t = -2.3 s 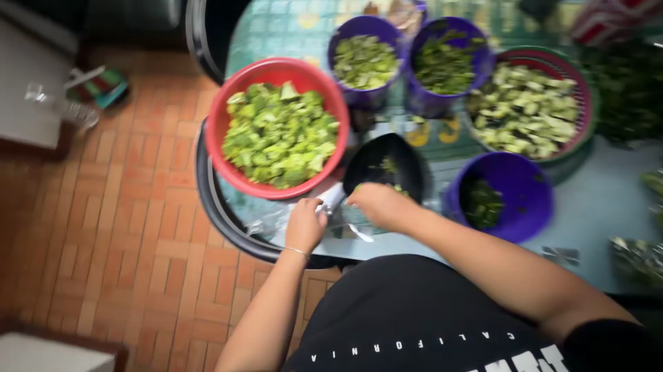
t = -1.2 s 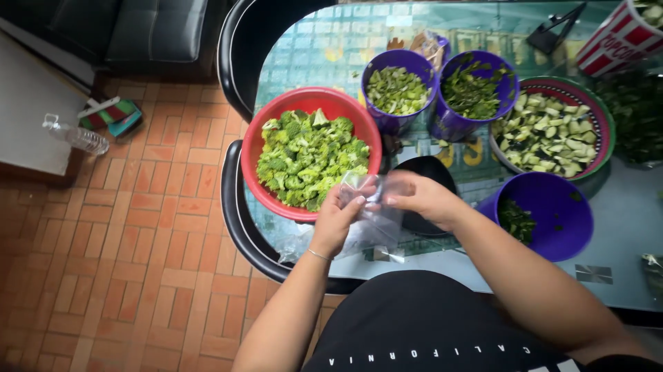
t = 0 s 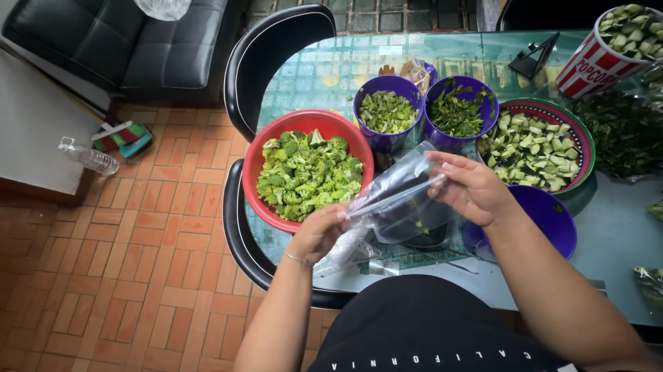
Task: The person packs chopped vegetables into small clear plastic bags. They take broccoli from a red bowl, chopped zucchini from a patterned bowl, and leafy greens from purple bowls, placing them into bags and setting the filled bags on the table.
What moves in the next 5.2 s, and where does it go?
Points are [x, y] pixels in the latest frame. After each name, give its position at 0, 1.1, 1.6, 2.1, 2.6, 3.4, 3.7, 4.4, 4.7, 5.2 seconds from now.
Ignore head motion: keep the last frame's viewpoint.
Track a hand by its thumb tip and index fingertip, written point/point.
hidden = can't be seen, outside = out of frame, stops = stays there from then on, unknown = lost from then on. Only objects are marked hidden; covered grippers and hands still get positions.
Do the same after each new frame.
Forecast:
clear plastic bag: [399, 196] [376, 204] [342, 234] [326, 226] [338, 197] [337, 171] [336, 171] [314, 178] [313, 181] [326, 173]
handful of broccoli florets: hidden hidden hidden [356, 173] [338, 188] [337, 170] [335, 171] [314, 177] [314, 181] hidden
handful of broccoli florets: hidden hidden hidden hidden hidden hidden hidden [338, 185] [344, 170] [327, 173]
left hand: [350, 213]/[352, 212] [355, 211]/[364, 206] [321, 239]/[330, 217] [306, 234]/[312, 216] [331, 202]/[328, 174] [329, 184]/[329, 159] [329, 180]/[330, 158] [304, 190]/[307, 166] [307, 194]/[307, 169] [323, 184]/[322, 158]
right hand: [444, 168]/[429, 156] [387, 196]/[392, 188] [342, 232]/[346, 229] [357, 168]/[355, 172] [349, 194]/[335, 178] [362, 138]/[383, 130] [357, 139]/[364, 143] [342, 202]/[340, 193] [338, 181]/[337, 166] [336, 170]/[328, 165]

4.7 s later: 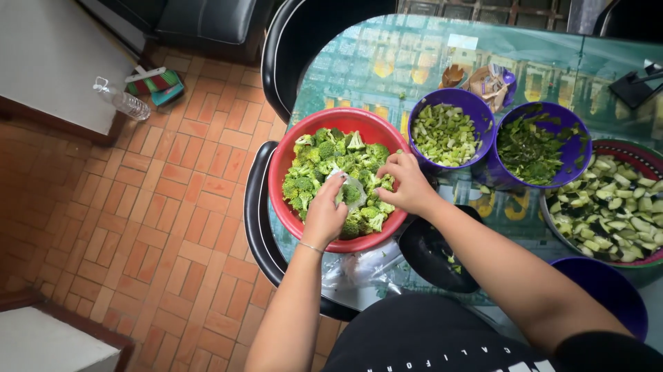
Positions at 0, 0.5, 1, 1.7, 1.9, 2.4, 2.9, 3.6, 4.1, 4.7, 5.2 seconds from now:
clear plastic bag: [350, 193] [366, 188] [381, 174] [384, 183] [388, 184] [389, 181] [383, 175] [373, 175] [393, 190] [449, 222] [456, 226]
handful of broccoli florets: [385, 183] [366, 186] hidden hidden hidden hidden hidden hidden hidden hidden hidden
handful of chopped celery: hidden hidden [436, 143] [429, 144] [444, 138] [404, 173] [388, 176] [372, 174] [391, 187] hidden hidden
handful of chopped leafy greens: hidden hidden hidden hidden hidden hidden hidden [519, 151] [504, 148] [522, 165] [452, 218]
left hand: [341, 206]/[346, 178] [360, 200]/[364, 170] [371, 188]/[381, 155] [373, 192]/[377, 163] [380, 194]/[380, 164] [399, 198]/[389, 158] [389, 193]/[386, 156] [359, 183]/[361, 153] [380, 198]/[384, 167] [445, 229]/[448, 201] [451, 237]/[459, 199]
right hand: [376, 193]/[378, 177] [377, 184]/[369, 176] [401, 154]/[415, 135] [398, 143]/[407, 156] [437, 117]/[434, 132] [433, 141]/[413, 161] [422, 140]/[408, 162] [457, 111]/[445, 137] [497, 156]/[494, 150] [536, 158]/[524, 154] [449, 218]/[449, 216]

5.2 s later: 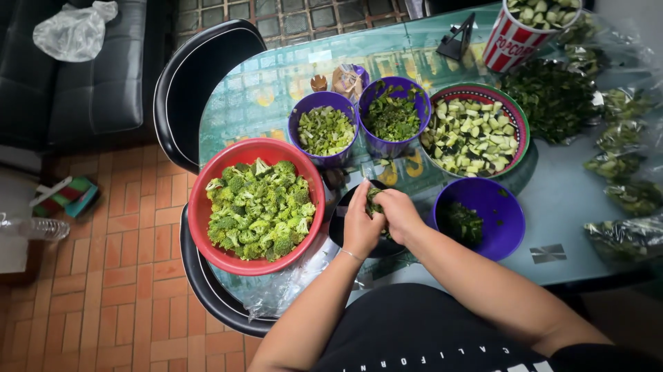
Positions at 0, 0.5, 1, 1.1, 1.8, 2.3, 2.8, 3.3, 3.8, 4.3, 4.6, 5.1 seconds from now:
clear plastic bag: [375, 204] [375, 209] [381, 205] [385, 204] [377, 212] [375, 209] [376, 209] [388, 205] stops
handful of chopped zucchini: hidden hidden hidden hidden [460, 152] [457, 162] [457, 172] [461, 142] [405, 197] [399, 195] [403, 188] [385, 206]
left hand: [375, 214]/[368, 181] [367, 215]/[370, 189] [373, 215]/[370, 184] [374, 215]/[372, 185] [366, 227]/[360, 197] [365, 225]/[358, 195] [363, 223]/[359, 194] [378, 220]/[373, 187] [391, 214]/[379, 181] [389, 218]/[376, 184] [389, 218]/[376, 183] [379, 225]/[371, 189]
right hand: [374, 200]/[374, 199] [370, 197]/[373, 194] [386, 195]/[375, 190] [387, 197]/[377, 189] [436, 171]/[438, 160] [434, 173]/[443, 172] [433, 188]/[438, 183] [468, 115]/[461, 134] [411, 157]/[405, 181] [410, 158]/[403, 184] [416, 149]/[418, 172] [457, 134]/[459, 132]

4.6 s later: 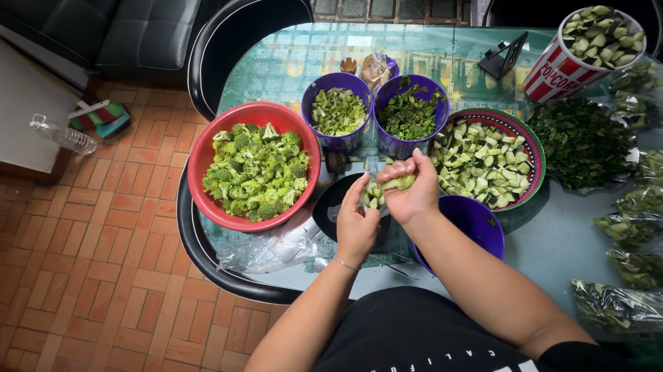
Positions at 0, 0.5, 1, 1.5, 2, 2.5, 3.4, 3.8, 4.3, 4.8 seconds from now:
clear plastic bag: [374, 198] [369, 201] [370, 194] [361, 211] [372, 208] [364, 209] [367, 212] [366, 212] [366, 216] [362, 217]
handful of chopped zucchini: [392, 186] [369, 199] [369, 192] [361, 214] [371, 217] [364, 207] [362, 206] [359, 207] [361, 211] [355, 212]
handful of dark leafy greens: hidden hidden hidden hidden hidden [428, 235] [440, 236] [450, 234] [445, 236] [438, 235]
left hand: [371, 212]/[367, 174] [358, 216]/[360, 179] [357, 207]/[359, 167] [343, 207]/[358, 179] [350, 206]/[371, 180] [342, 208]/[369, 178] [348, 210]/[376, 187] [348, 211]/[375, 189] [348, 214]/[376, 193] [344, 216]/[371, 193]
right hand: [414, 150]/[409, 173] [469, 151]/[472, 149] [423, 174]/[424, 181] [373, 202]/[387, 215] [387, 200]/[398, 215] [418, 240]/[423, 220] [440, 232]/[440, 222] [459, 232]/[457, 220] [453, 235]/[444, 225] [444, 229]/[442, 224]

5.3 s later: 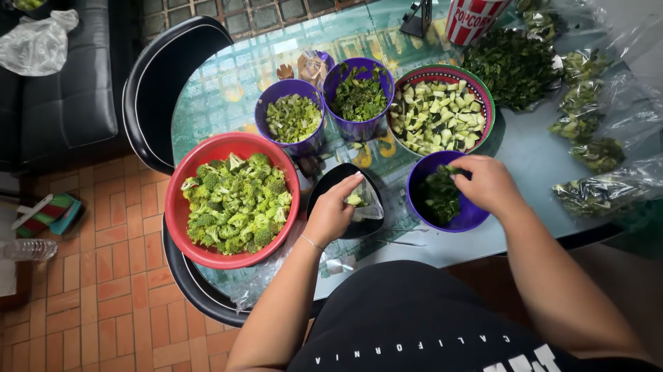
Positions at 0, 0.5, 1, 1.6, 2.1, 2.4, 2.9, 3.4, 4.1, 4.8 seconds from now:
clear plastic bag: [364, 200] [367, 197] [371, 195] [354, 194] [373, 184] [489, 163] [533, 193] [537, 200] stops
handful of dark leafy greens: [445, 178] [465, 163] [369, 187] [343, 188] hidden hidden hidden hidden hidden hidden
left hand: [347, 206]/[364, 176] [348, 208]/[363, 174] [356, 205]/[362, 170] [334, 193]/[345, 157] [350, 166]/[362, 160] [458, 148]/[490, 133] [542, 173]/[560, 168] [571, 167]/[589, 168] [426, 219]/[430, 193] [303, 250]/[299, 247]
right hand: [456, 176]/[450, 166] [480, 161]/[480, 145] [383, 182]/[378, 170] [364, 187]/[362, 186] [398, 169]/[396, 171] [532, 149]/[525, 146] [592, 198]/[588, 187] [602, 211]/[600, 203] [440, 198]/[424, 190] [315, 250]/[312, 251]

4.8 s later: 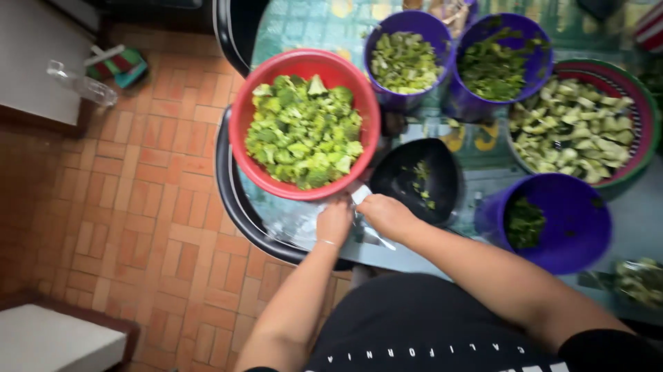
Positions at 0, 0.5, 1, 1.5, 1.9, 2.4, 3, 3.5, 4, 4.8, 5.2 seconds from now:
clear plastic bag: [358, 205] [369, 194] [398, 195] [389, 167] [391, 173] [389, 150] [382, 158] [352, 190] [317, 175] [342, 163] [346, 150]
handful of broccoli florets: hidden hidden hidden hidden hidden hidden hidden [319, 129] [329, 115] [345, 136] [345, 142]
left hand: [352, 208]/[348, 203] [364, 198]/[361, 198] [378, 176]/[379, 161] [340, 165]/[340, 169] [393, 162]/[372, 170] [368, 147]/[366, 152] [376, 171]/[378, 142] [347, 177]/[342, 164] [310, 191]/[317, 183] [339, 158]/[330, 126] [340, 153]/[337, 127]
right hand: [365, 213]/[361, 212] [405, 194]/[398, 185] [428, 164]/[420, 153] [463, 137]/[460, 142] [395, 172]/[408, 167] [420, 150]/[419, 148] [393, 171]/[380, 173] [346, 171]/[340, 171] [331, 121]/[319, 106] [357, 145]/[345, 118] [361, 152]/[348, 130]

